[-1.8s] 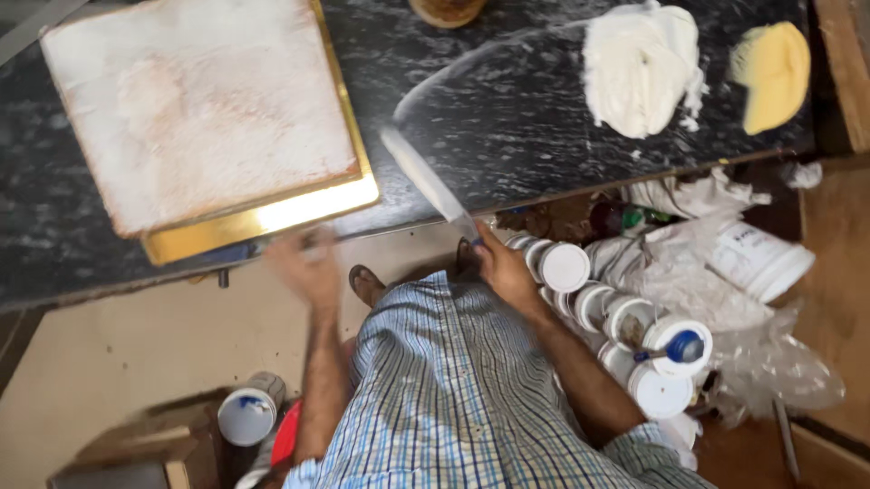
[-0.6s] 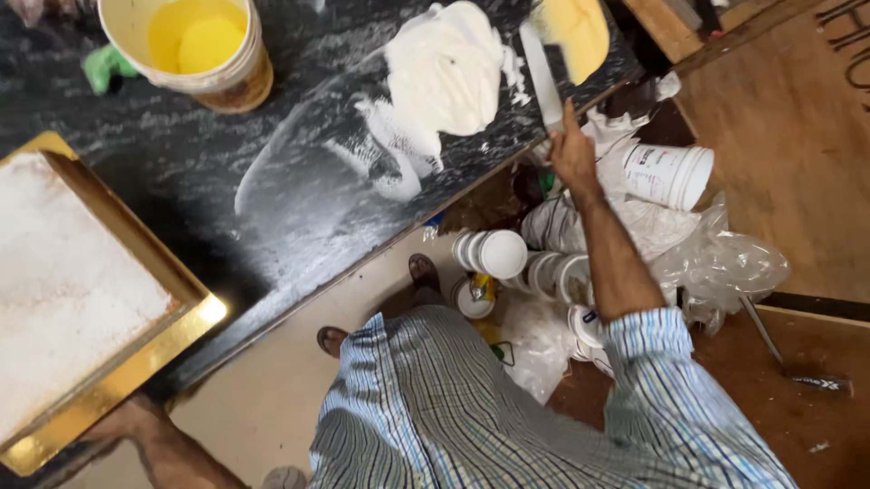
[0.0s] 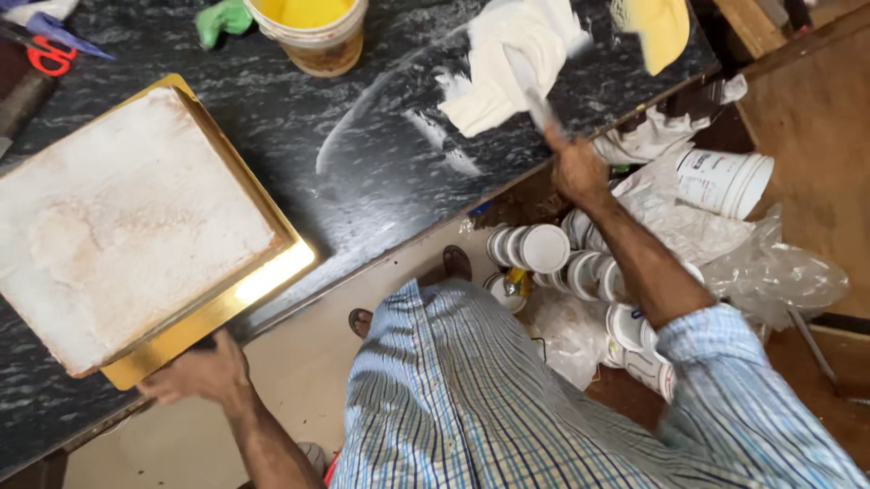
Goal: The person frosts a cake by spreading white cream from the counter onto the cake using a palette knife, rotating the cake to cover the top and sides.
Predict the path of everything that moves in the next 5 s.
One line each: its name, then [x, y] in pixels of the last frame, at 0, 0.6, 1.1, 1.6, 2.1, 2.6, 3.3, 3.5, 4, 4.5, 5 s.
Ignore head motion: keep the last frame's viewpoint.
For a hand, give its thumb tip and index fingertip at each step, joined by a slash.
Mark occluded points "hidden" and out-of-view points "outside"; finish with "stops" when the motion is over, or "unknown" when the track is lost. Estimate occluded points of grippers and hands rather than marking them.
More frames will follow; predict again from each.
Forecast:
rectangular cake on gold board: [136, 231] [159, 224] [173, 235] [170, 229] [182, 218] [184, 230] [187, 221] [187, 232] [170, 228] [187, 235] [199, 228]
palette knife with blue handle: [538, 106] [484, 165] [523, 151] [501, 136] [508, 139] [516, 142] [477, 148] [435, 174] [519, 145] [457, 189] [310, 142]
left hand: [216, 321]/[146, 345] [264, 325]/[186, 329] [270, 325]/[198, 328] [207, 386]/[217, 330] [147, 378]/[165, 308] [168, 365]/[176, 306] [191, 345]/[191, 296] [179, 351]/[188, 300] [149, 355]/[157, 299] [167, 355]/[179, 317] [189, 351]/[202, 314]
right hand: [544, 156]/[533, 126] [527, 186]/[507, 152] [554, 164]/[561, 155] [509, 185]/[497, 160] [518, 179]/[496, 154] [535, 179]/[534, 150] [486, 201]/[486, 173] [452, 224]/[447, 195] [555, 186]/[541, 163] [479, 221]/[465, 192] [375, 173]/[352, 151]

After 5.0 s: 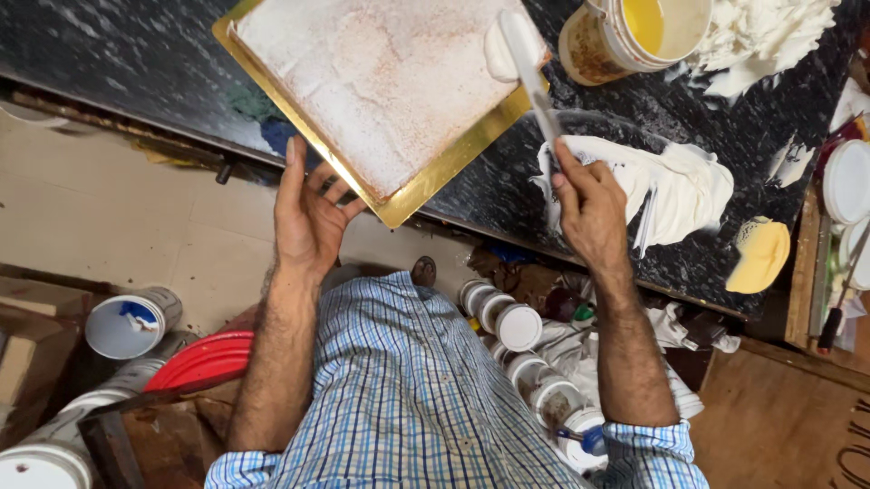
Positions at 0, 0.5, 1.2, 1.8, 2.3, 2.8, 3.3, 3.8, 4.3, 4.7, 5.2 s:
rectangular cake on gold board: [391, 68] [381, 80] [362, 80] [391, 92] [396, 96] [376, 101] [376, 66] [390, 103] [388, 91] [384, 86] [333, 61]
palette knife with blue handle: [540, 102] [673, 170] [588, 266] [550, 110] [550, 119] [594, 153] [614, 236] [547, 167] [544, 165] [551, 172] [584, 234]
left hand: [289, 157]/[304, 131] [283, 144]/[302, 125] [268, 140]/[274, 111] [274, 148]/[311, 124] [275, 148]/[313, 120] [289, 180]/[320, 148] [223, 193]/[273, 136] [247, 178]/[284, 136] [274, 170]/[294, 130] [264, 173]/[292, 131] [305, 185]/[283, 141]
right hand: [556, 177]/[560, 143] [647, 238]/[668, 215] [598, 282]/[589, 261] [556, 179]/[562, 146] [554, 183]/[559, 150] [577, 221]/[593, 190] [606, 276]/[610, 257] [564, 239]/[571, 208] [544, 225]/[552, 194] [540, 237]/[550, 206] [587, 253]/[589, 235]

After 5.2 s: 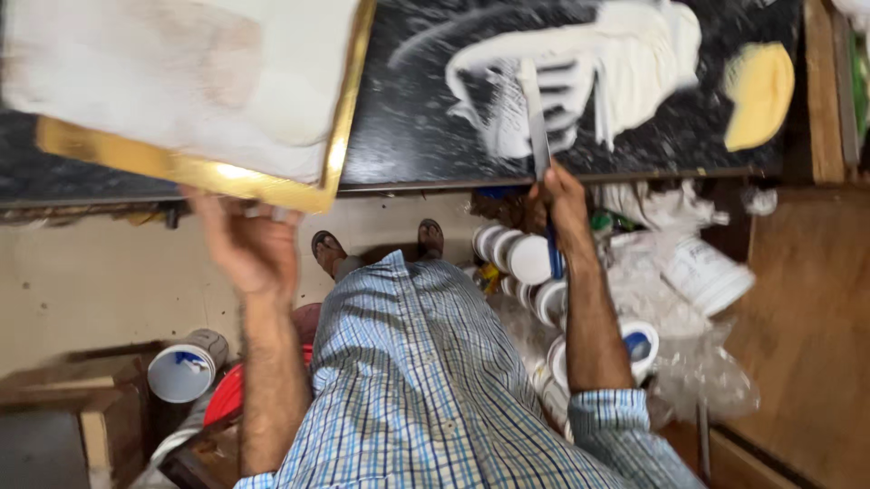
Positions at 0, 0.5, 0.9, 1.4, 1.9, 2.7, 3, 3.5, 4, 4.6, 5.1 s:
rectangular cake on gold board: [190, 71] [275, 92] [293, 72] [268, 86] [264, 57] [260, 81] [289, 93] [289, 108] [293, 112] [277, 81] [253, 85]
palette knife with blue handle: [541, 156] [448, 141] [431, 149] [449, 99] [597, 102] [566, 185] [449, 128] [437, 142] [438, 156] [631, 168] [555, 158]
left hand: [209, 205]/[185, 169] [267, 218]/[209, 161] [321, 200]/[256, 168] [293, 230]/[303, 192] [174, 218]/[226, 152] [153, 218]/[191, 147] [183, 215]/[216, 163] [196, 217]/[218, 167] [196, 214]/[220, 162] [166, 200]/[192, 141] [154, 212]/[190, 160]
right hand: [550, 175]/[547, 155] [469, 183]/[461, 148] [474, 189]/[458, 156] [479, 160]/[473, 125] [585, 174]/[603, 141] [580, 195]/[561, 178] [495, 178]/[488, 142] [462, 181]/[446, 149] [470, 197]/[482, 174] [626, 198]/[637, 176] [567, 166]/[557, 155]

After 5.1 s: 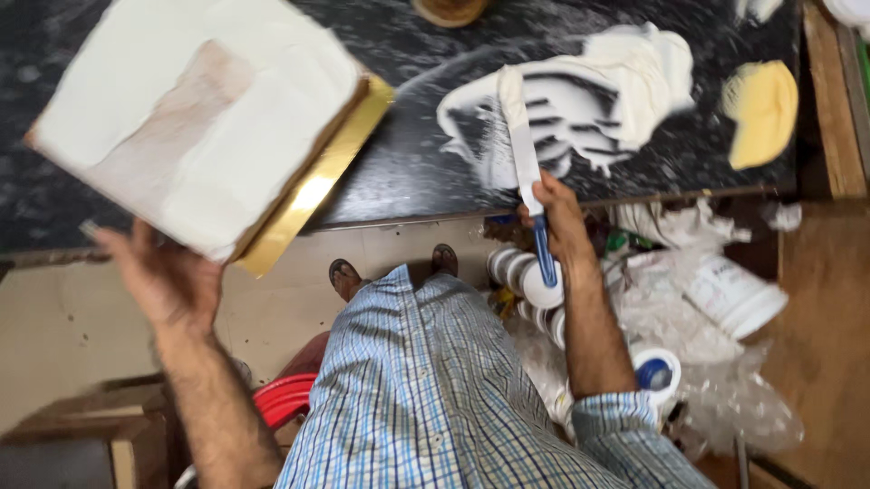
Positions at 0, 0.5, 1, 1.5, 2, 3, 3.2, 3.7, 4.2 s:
rectangular cake on gold board: [207, 115] [250, 129] [248, 134] [250, 129] [208, 103] [270, 129] [272, 133] [274, 113] [267, 133]
palette knife with blue handle: [527, 174] [362, 128] [297, 175] [329, 200] [485, 138] [411, 165] [357, 208] [441, 141] [331, 154]
left hand: [97, 237]/[153, 187] [167, 245]/[198, 203] [189, 250]/[204, 210] [249, 253]/[222, 217] [133, 275]/[187, 206] [186, 222]/[197, 180] [182, 219]/[200, 178] [190, 264]/[265, 223] [127, 235]/[221, 187]
right hand: [539, 182]/[530, 171] [423, 176]/[405, 140] [358, 216]/[330, 182] [391, 234]/[365, 209] [505, 206]/[505, 171] [438, 233]/[432, 195] [399, 272]/[385, 235] [460, 212]/[462, 176] [380, 217]/[362, 177]

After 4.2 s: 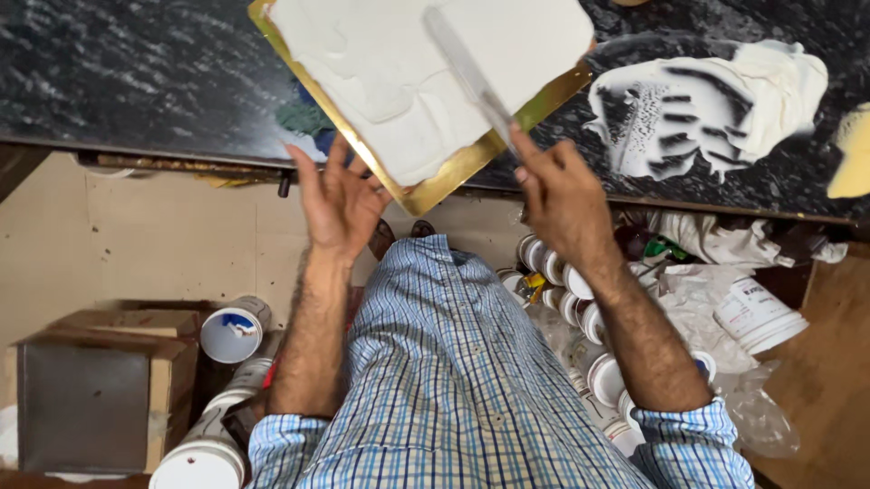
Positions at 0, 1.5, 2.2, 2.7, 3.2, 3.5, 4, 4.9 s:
rectangular cake on gold board: [424, 71] [416, 64] [420, 69] [411, 61] [419, 66] [410, 65] [402, 53] [403, 62]
palette knife with blue handle: [489, 102] [528, 146] [452, 122] [545, 91] [520, 128] [566, 148] [554, 133] [488, 199]
left hand: [287, 154]/[355, 121] [340, 175]/[407, 151] [267, 152]/[341, 116] [268, 152]/[337, 119] [330, 185]/[400, 161] [260, 152]/[345, 117] [276, 147]/[353, 119] [287, 137]/[352, 116]
right hand: [522, 175]/[517, 130] [544, 191]/[541, 162] [484, 184]/[480, 142] [562, 156]/[565, 116] [532, 208]/[535, 170] [569, 217]/[580, 179] [553, 207]/[562, 170] [532, 267]/[526, 233]

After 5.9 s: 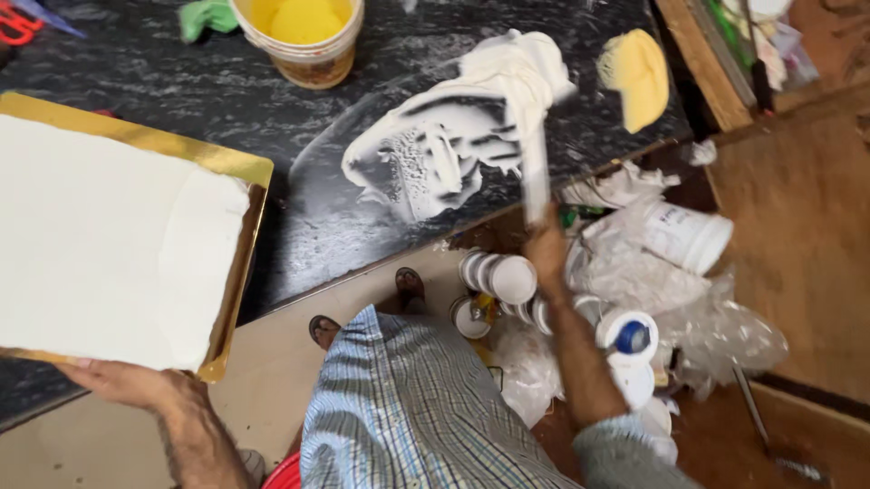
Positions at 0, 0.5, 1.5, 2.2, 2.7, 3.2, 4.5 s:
rectangular cake on gold board: [111, 238] [101, 264] [118, 243] [107, 244] hidden hidden [157, 334]
palette knife with blue handle: [536, 183] [457, 122] [395, 243] [444, 213] [493, 164] [483, 235] [117, 385]
left hand: [73, 365]/[61, 342] [63, 391]/[50, 377] [74, 342]/[62, 326] [67, 360]/[53, 345] unknown
right hand: [510, 226]/[524, 195] [484, 184]/[474, 153] [412, 261]/[407, 238] [456, 233]/[449, 234] [529, 198]/[515, 179] [508, 248]/[496, 237] [76, 413]/[84, 379]

